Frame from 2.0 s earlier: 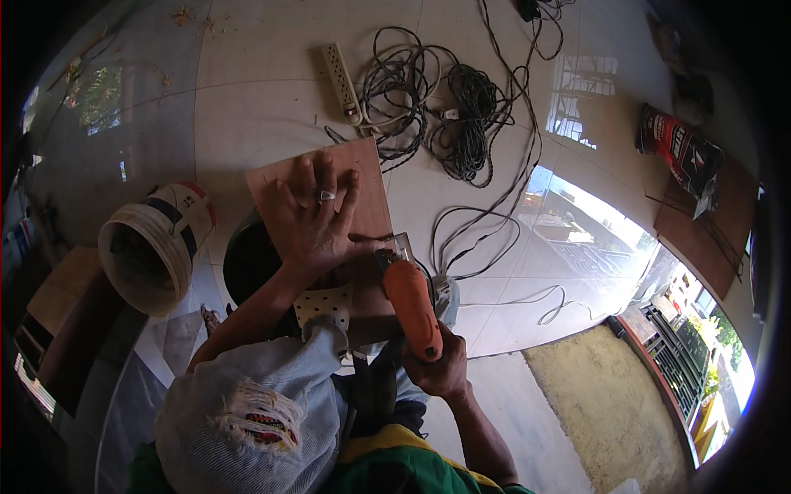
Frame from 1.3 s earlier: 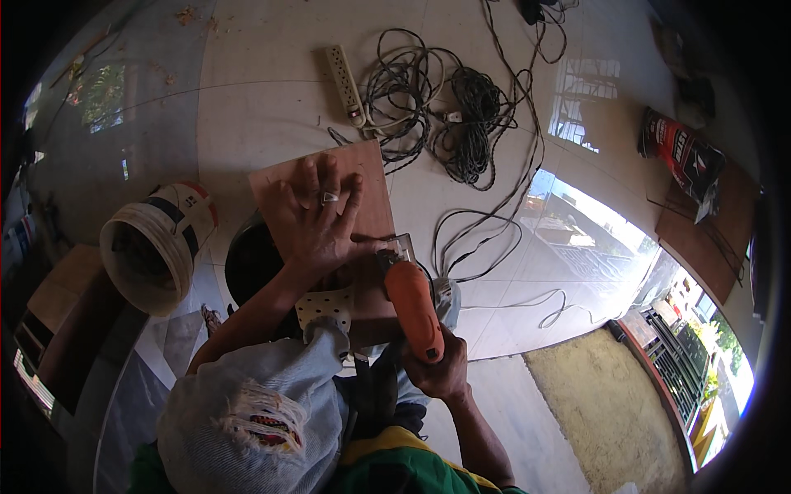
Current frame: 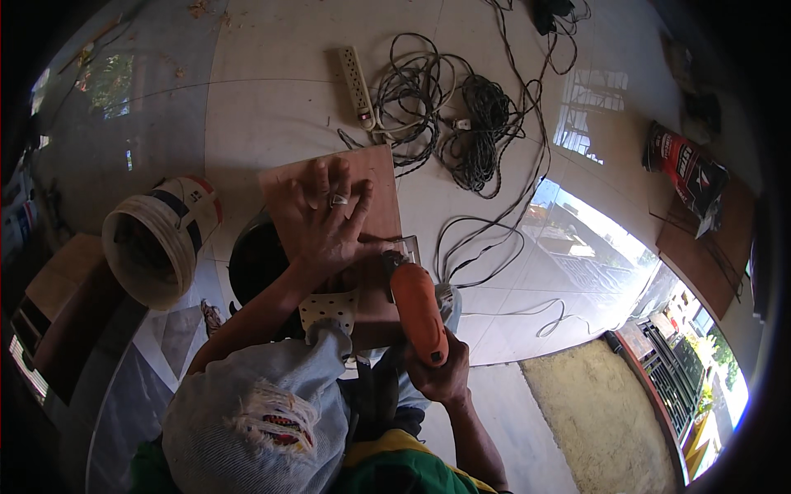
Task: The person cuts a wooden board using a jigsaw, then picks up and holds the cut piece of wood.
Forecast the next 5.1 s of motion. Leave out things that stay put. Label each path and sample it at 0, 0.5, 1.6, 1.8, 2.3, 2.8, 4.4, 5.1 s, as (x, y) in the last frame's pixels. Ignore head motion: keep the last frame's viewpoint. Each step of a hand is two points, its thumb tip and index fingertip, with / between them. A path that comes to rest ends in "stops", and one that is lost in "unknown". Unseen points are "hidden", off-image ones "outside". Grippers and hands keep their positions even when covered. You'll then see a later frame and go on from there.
left hand: (389, 245)/(368, 180) (390, 244)/(368, 182) (387, 245)/(365, 141) (387, 245)/(364, 143) stops
right hand: (405, 354)/(421, 331) (406, 353)/(421, 333) (406, 350)/(422, 333) (407, 349)/(422, 334) (409, 347)/(423, 333) (409, 345)/(424, 330) (410, 341)/(423, 326) (411, 338)/(423, 321)

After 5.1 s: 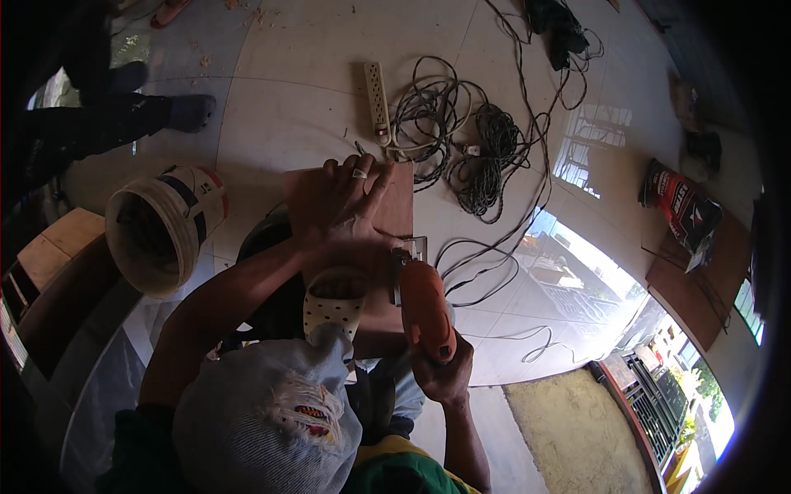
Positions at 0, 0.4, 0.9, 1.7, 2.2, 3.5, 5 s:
orange electric jigsaw: (425, 305) (426, 304) (426, 302) (425, 299) (426, 298) (427, 295) (420, 288)
left hand: (392, 247)/(385, 163) (393, 246)/(381, 163) (397, 244)/(387, 162) (395, 243)/(388, 163) (396, 241)/(387, 163) (396, 237)/(386, 163) (383, 226)/(367, 153)
right hand: (413, 348)/(425, 333) (414, 345)/(425, 332) (414, 345)/(425, 329) (414, 340)/(425, 329) (414, 339)/(425, 327) (415, 337)/(426, 325) (399, 335)/(418, 315)

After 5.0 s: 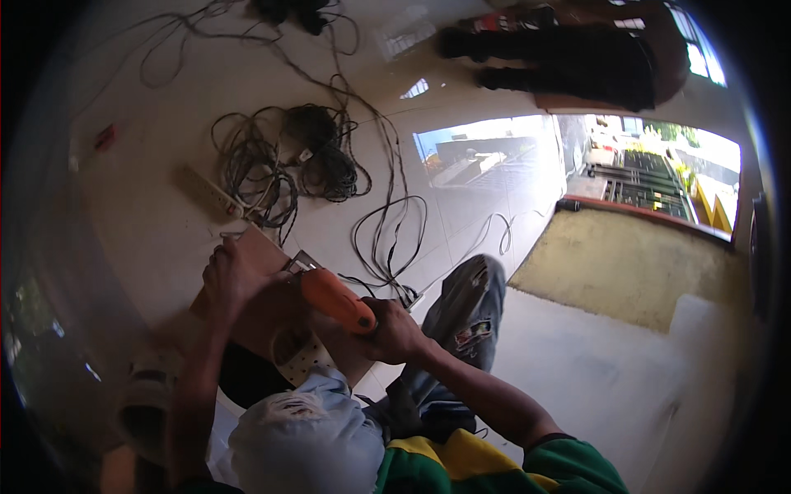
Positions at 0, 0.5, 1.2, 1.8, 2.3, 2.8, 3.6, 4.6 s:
orange electric jigsaw: (334, 298) (318, 293) (335, 296) (343, 294) (347, 296) (348, 296) (344, 294) (342, 291)
left hand: (282, 277)/(228, 240) (280, 255)/(227, 218) (289, 278)/(228, 254) (293, 276)/(231, 251) (291, 276)/(227, 244) (296, 279)/(232, 249) (294, 274)/(236, 247) (291, 273)/(237, 249)
right hand: (350, 341)/(352, 315) (324, 330)/(331, 302) (349, 340)/(354, 308) (362, 335)/(369, 321) (365, 334)/(373, 322) (367, 333)/(375, 320) (362, 329)/(370, 322) (361, 329)/(367, 318)

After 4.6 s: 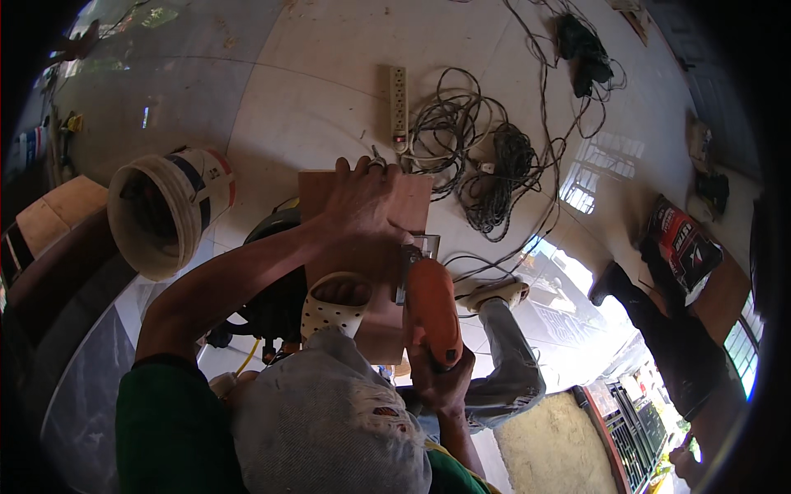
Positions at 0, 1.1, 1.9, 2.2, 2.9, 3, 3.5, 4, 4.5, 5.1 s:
orange electric jigsaw: (433, 306) (433, 305) (435, 302) (436, 301) (438, 298) (438, 297) (438, 295) stops
left hand: (403, 243)/(383, 177) (402, 240)/(384, 175) (406, 240)/(386, 173) (408, 241)/(388, 173) (407, 234)/(387, 173) (407, 234)/(387, 172) (408, 231)/(388, 172) (409, 229)/(387, 173) (409, 226)/(389, 172) (408, 222)/(390, 171)
right hand: (415, 350)/(424, 345) (413, 348)/(424, 337) (418, 346)/(428, 333) (419, 346)/(429, 332) (424, 341)/(432, 320) (424, 341)/(433, 320) (425, 339)/(432, 319) (426, 336)/(434, 317) stops

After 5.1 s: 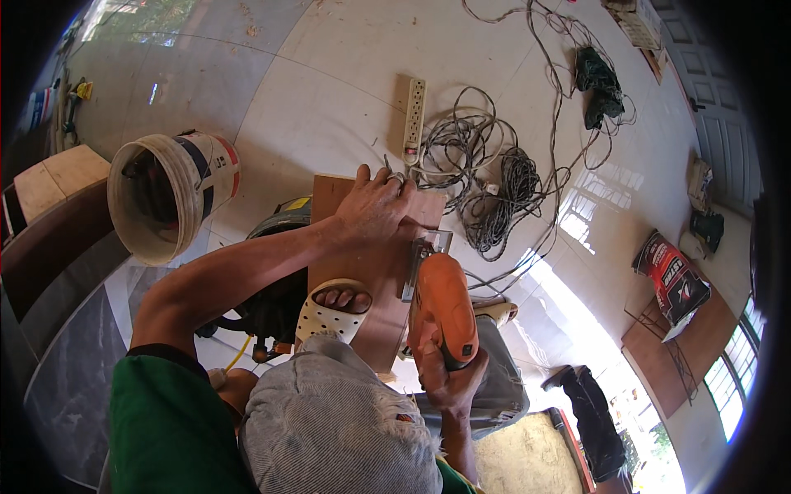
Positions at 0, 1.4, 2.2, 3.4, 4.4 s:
orange electric jigsaw: (444, 305) (447, 300) (449, 298) (452, 294) (454, 290)
left hand: (415, 235)/(403, 183) (421, 230)/(404, 188) (419, 221)/(405, 190) (424, 220)/(408, 189) (425, 215)/(411, 186)
right hand: (429, 345)/(438, 327) (436, 333)/(440, 331) (437, 330)/(441, 333) (443, 326)/(449, 329) (448, 326)/(451, 329)

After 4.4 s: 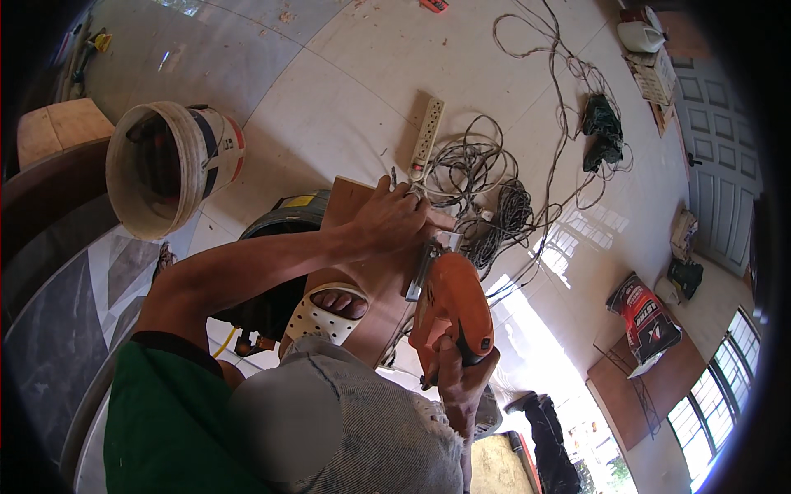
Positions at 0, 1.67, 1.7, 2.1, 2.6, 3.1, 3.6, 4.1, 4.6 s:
right hand: (445, 339)/(446, 342) (448, 333)/(448, 334) (448, 333)/(448, 335) (450, 332)/(448, 339) (451, 331)/(449, 333) (453, 330)/(451, 327) stops

